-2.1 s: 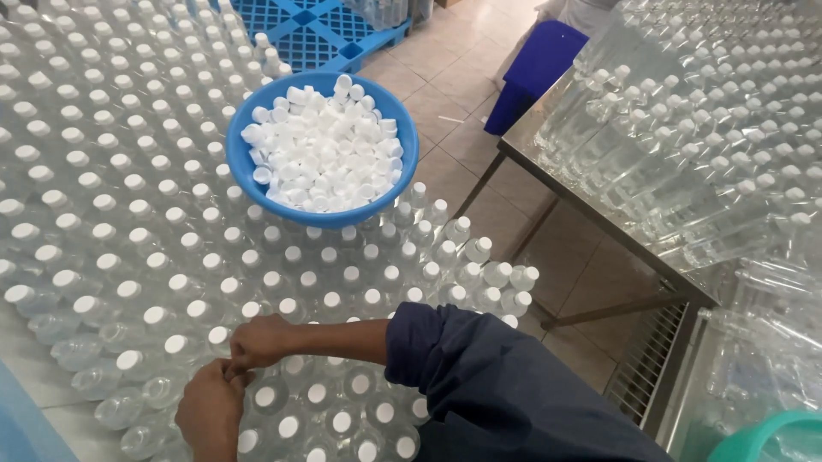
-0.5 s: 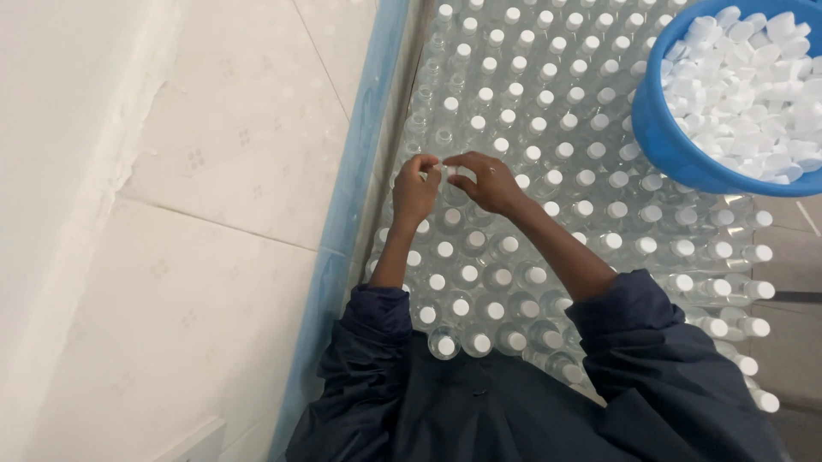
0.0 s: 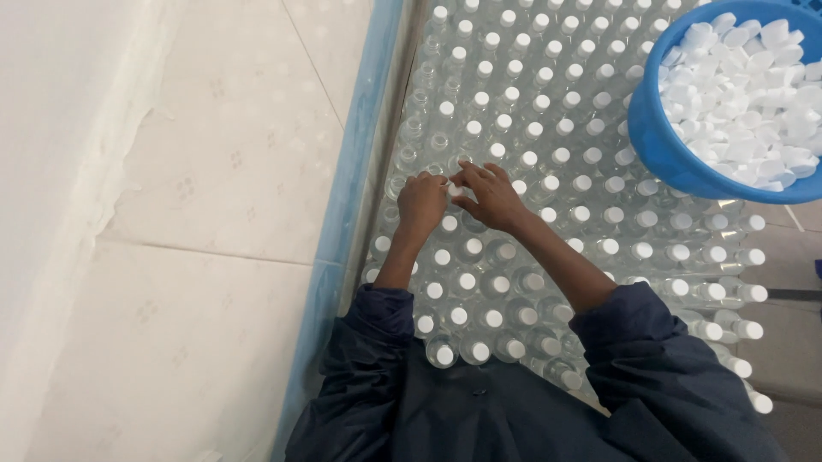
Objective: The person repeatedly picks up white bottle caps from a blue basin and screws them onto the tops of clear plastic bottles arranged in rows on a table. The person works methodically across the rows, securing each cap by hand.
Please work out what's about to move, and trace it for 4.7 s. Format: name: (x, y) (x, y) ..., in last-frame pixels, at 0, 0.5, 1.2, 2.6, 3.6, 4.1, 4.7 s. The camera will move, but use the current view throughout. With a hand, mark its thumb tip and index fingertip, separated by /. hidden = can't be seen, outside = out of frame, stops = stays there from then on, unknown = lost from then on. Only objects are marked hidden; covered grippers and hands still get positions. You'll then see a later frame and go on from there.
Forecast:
white bottle cap: (455, 189) (456, 191) (454, 191) (424, 200) (428, 201) hidden hidden
left hand: (444, 189)/(444, 183) (452, 189)/(449, 187) (448, 183)/(437, 189) (421, 199)/(410, 196) (428, 202)/(419, 196) (714, 112)/(718, 77) (727, 104)/(733, 87)
right hand: (452, 200)/(457, 185) (454, 201)/(456, 183) (454, 201)/(456, 190) (423, 205)/(420, 194) (441, 207)/(437, 188) (748, 198)/(766, 176) (750, 198)/(746, 189)

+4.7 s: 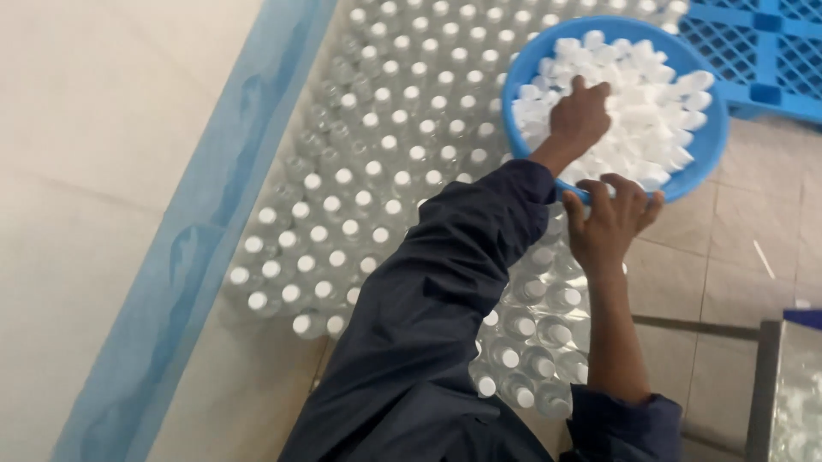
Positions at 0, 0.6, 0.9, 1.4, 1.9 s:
handful of white bottle caps: (591, 108) (418, 241) (333, 244) (220, 242) (222, 253)
white bottle cap: hidden (438, 214) (340, 211) (349, 45) (342, 32)
left hand: (598, 111)/(607, 96) (427, 203)/(442, 206) (330, 206)/(350, 205) (219, 225)/(232, 227) (226, 239)/(236, 242)
right hand: (568, 192)/(580, 187) (432, 227)/(428, 202) (332, 226)/(333, 199) (340, 57)/(351, 36) (332, 37)/(337, 26)

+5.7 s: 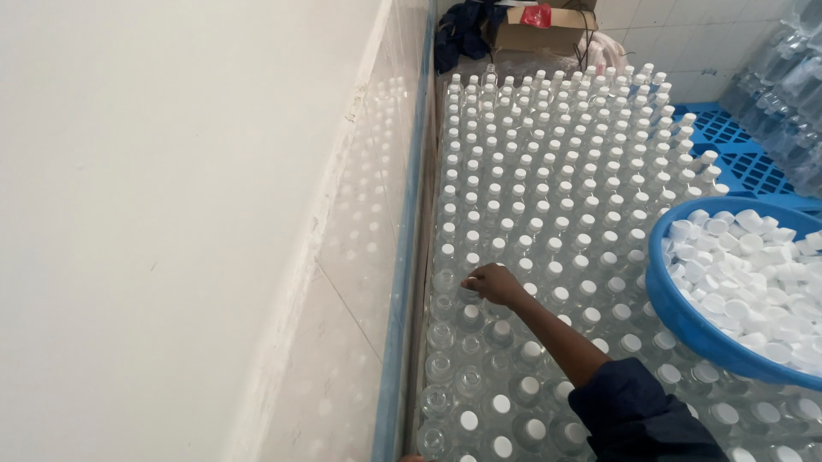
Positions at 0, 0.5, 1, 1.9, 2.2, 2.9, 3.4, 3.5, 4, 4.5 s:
white bottle cap: hidden hidden hidden outside outside (449, 290) (443, 296) stops
right hand: (461, 281)/(466, 279) (462, 283)/(467, 282) (463, 279)/(467, 286) (465, 280)/(468, 282) (451, 433)/(426, 418) (441, 306)/(444, 285) (437, 296)/(435, 293) (438, 299)/(437, 287) (437, 304)/(443, 297) (437, 300)/(442, 295)

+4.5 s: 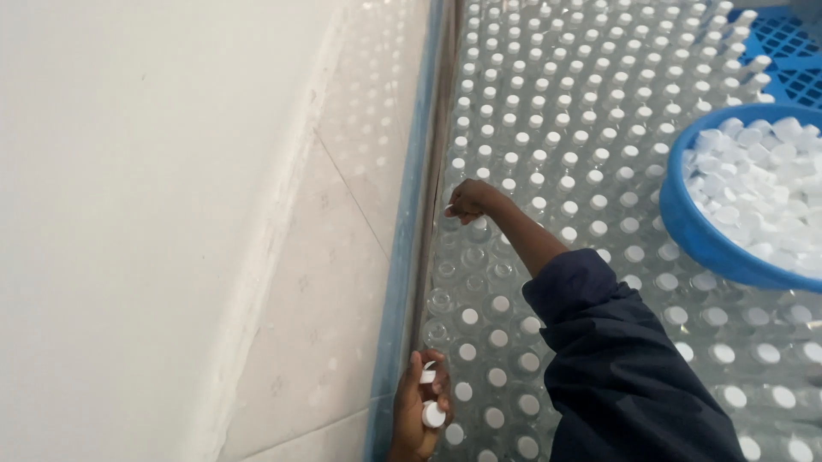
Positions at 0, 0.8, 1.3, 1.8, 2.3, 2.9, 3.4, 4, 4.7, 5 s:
handful of white bottle caps: (432, 402) (428, 406) (444, 417) (443, 414) (437, 403) (435, 395) (433, 396) (436, 382) stops
white bottle cap: hidden hidden (436, 379) (431, 363) (434, 330) (453, 182) stops
white bottle cap: hidden hidden hidden hidden hidden hidden hidden (449, 199) (458, 228) (447, 229)
left hand: (419, 354)/(444, 358) (415, 359)/(434, 364) (418, 359)/(439, 355) (424, 366)/(419, 340) (418, 356)/(421, 352) (424, 356)/(436, 361) (422, 359)/(434, 361) (434, 362)/(436, 350) (428, 349)/(442, 338) (429, 351)/(438, 340)
right hand: (446, 212)/(451, 208) (443, 205)/(457, 213) (434, 344)/(419, 339) (437, 370)/(421, 370) (435, 326)/(424, 314) (451, 184)/(451, 174) (449, 182)/(457, 189) (443, 208)/(442, 192) (456, 235)/(455, 226) (453, 230)/(444, 224)

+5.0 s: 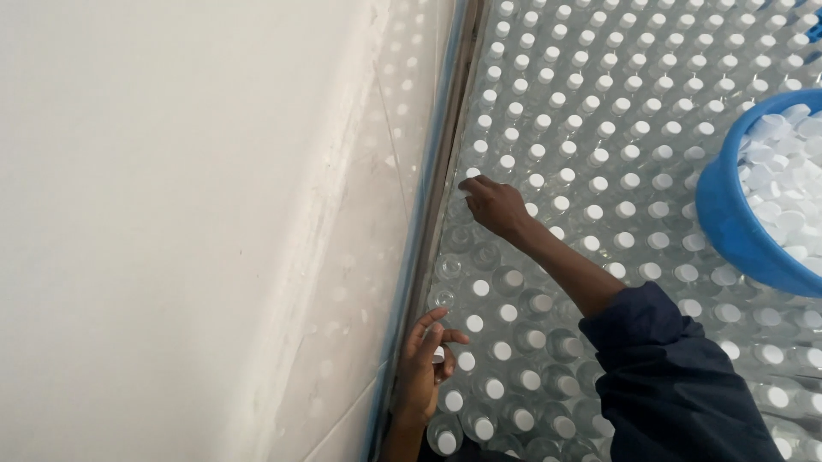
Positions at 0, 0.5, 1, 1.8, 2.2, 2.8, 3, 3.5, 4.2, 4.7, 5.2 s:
white bottle cap: hidden hidden hidden hidden hidden (436, 339) (438, 337) (497, 213) (497, 216) (495, 216) hidden
right hand: (472, 196)/(464, 188) (464, 211)/(471, 200) (463, 194)/(467, 204) (461, 198)/(468, 204) (452, 198)/(465, 202) (451, 220)/(455, 197) (449, 343)/(433, 317) (492, 224)/(495, 210) (483, 218)/(494, 222) (481, 217)/(492, 218) (455, 204)/(472, 203)

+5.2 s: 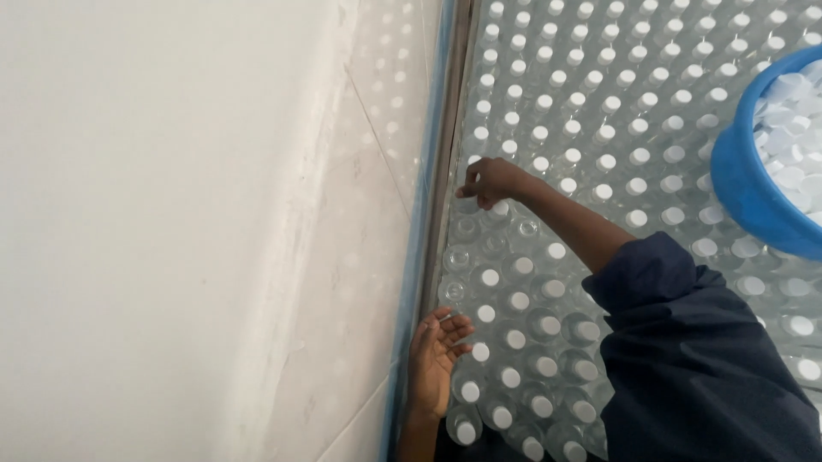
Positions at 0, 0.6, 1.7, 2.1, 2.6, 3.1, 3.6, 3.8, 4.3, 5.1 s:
handful of white bottle caps: hidden hidden hidden (776, 171) outside outside outside outside (755, 412) (519, 390)
white bottle cap: hidden hidden hidden hidden hidden outside outside outside (796, 372) (513, 378)
left hand: (434, 321)/(449, 311) (433, 323)/(449, 311) (814, 176)/(790, 141) (783, 194)/(783, 175) outside outside outside outside (760, 388)/(746, 364) (500, 359)/(504, 347)
right hand: (456, 195)/(473, 193) (452, 186)/(469, 179) outside outside outside outside outside outside (807, 363)/(777, 355) (515, 409)/(512, 379)

